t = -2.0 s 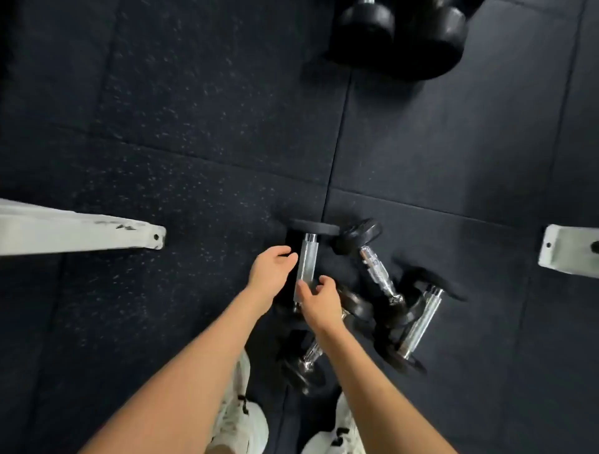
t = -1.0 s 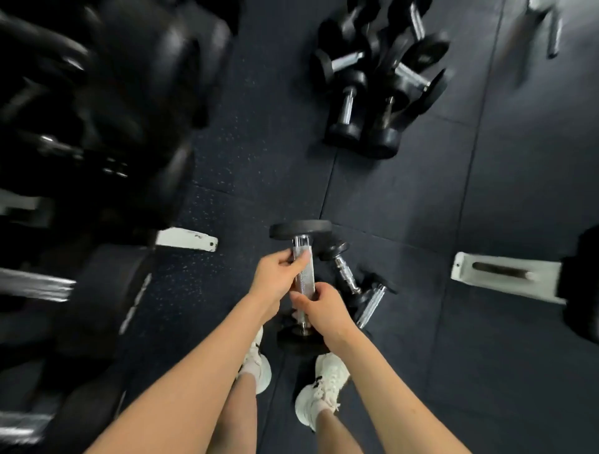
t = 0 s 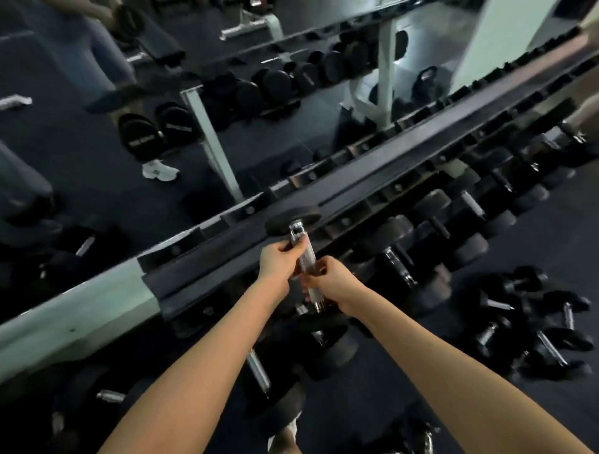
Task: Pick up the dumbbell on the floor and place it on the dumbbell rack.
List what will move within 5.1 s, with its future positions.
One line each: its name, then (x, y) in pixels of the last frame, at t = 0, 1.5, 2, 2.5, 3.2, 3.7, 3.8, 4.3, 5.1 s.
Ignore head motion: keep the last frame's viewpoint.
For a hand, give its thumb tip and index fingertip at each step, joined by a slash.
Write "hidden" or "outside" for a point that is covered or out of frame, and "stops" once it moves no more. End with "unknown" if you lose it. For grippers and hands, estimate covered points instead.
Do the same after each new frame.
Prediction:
small black dumbbell with smooth chrome handle: (306, 267) (188, 274) stops
small black dumbbell with contoured chrome handle: outside outside outside outside outside outside outside outside (395, 282)
left hand: (309, 236)/(308, 243) (180, 251)/(177, 258) (317, 274)/(309, 282) (452, 437)/(442, 441) outside/(398, 449) outside outside (472, 449)/(474, 450) (401, 253)/(401, 259)
right hand: (301, 278)/(309, 273) (186, 273)/(202, 266) (349, 336)/(357, 335) outside outside (382, 452)/(380, 452) (387, 453)/(385, 453) outside (386, 292)/(388, 297)

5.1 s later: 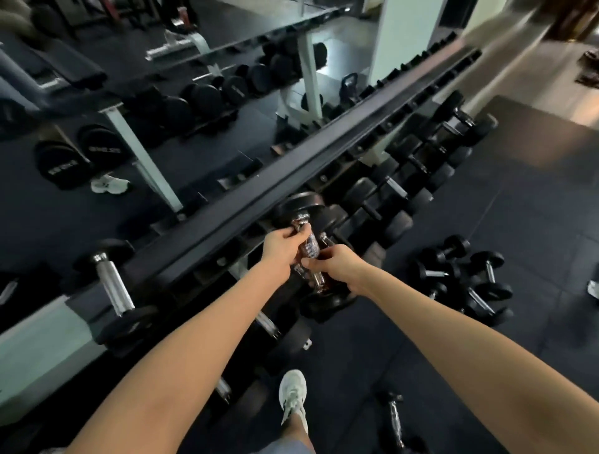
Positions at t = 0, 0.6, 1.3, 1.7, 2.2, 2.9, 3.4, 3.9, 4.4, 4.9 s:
small black dumbbell with contoured chrome handle: (313, 255) (203, 235) (198, 235) stops
small black dumbbell with contoured chrome handle: (395, 421) (395, 421) (395, 421) (395, 421) (395, 421) (395, 421) (397, 420) (404, 419) (470, 399) (426, 277)
left hand: (312, 227)/(312, 232) (193, 214)/(192, 213) (185, 216)/(188, 219) (191, 212)/(194, 214) (368, 253)/(368, 257) (415, 423)/(411, 429) (398, 412)/(398, 419) (410, 408)/(409, 414) (470, 378)/(468, 388) (422, 249)/(417, 262)
right hand: (304, 263)/(308, 269) (198, 241)/(205, 245) (191, 240)/(201, 239) (234, 222)/(241, 226) (395, 306)/(397, 316) (431, 452)/outside (393, 423)/(402, 424) (399, 416)/(406, 421) (457, 394)/(465, 408) (410, 273)/(435, 286)

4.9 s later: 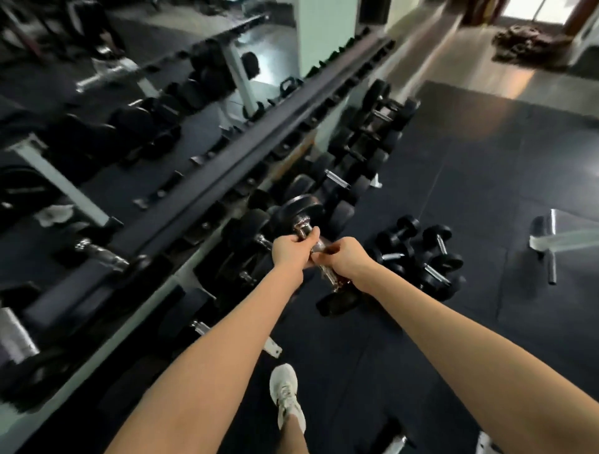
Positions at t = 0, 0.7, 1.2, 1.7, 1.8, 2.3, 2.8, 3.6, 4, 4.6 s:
small black dumbbell with contoured chrome handle: (318, 255) (172, 199) (180, 202) (180, 199) (178, 196) stops
small black dumbbell with smooth chrome handle: (395, 446) (395, 446) (395, 446) (395, 446) (395, 446) (395, 446) (395, 446) (395, 446) (388, 447) (405, 435)
left hand: (319, 228)/(317, 243) (166, 180)/(169, 189) (173, 183)/(176, 192) (175, 181)/(176, 189) (171, 182)/(170, 192) (251, 241)/(247, 246) (391, 377)/(382, 385) (397, 442)/(391, 439) (401, 440)/(400, 441) (415, 422)/(414, 426)
right hand: (312, 255)/(332, 262) (167, 200)/(173, 205) (174, 198)/(178, 205) (174, 192)/(184, 195) (181, 188)/(192, 187) (301, 269)/(310, 274) outside outside (380, 443)/(380, 452) (398, 431)/(405, 439)

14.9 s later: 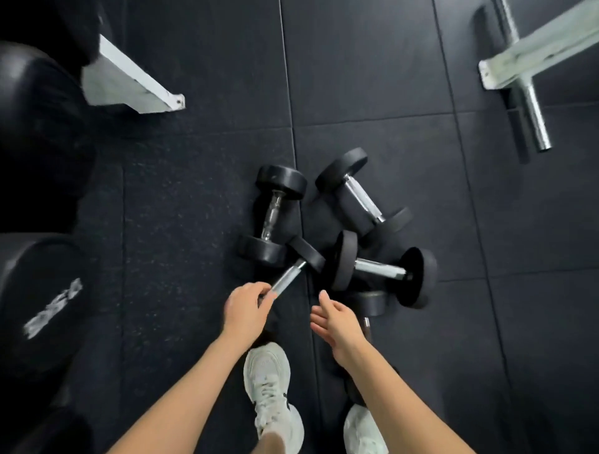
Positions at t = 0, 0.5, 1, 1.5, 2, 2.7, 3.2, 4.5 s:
medium black dumbbell with chrome handle: (285, 280) (285, 278) (290, 308) hidden hidden hidden hidden hidden
left hand: (272, 291)/(269, 287) (288, 282)/(276, 291) (296, 307)/(290, 329) unknown
right hand: (319, 295)/(313, 308) (293, 262)/(288, 267) (294, 277)/(289, 282) unknown

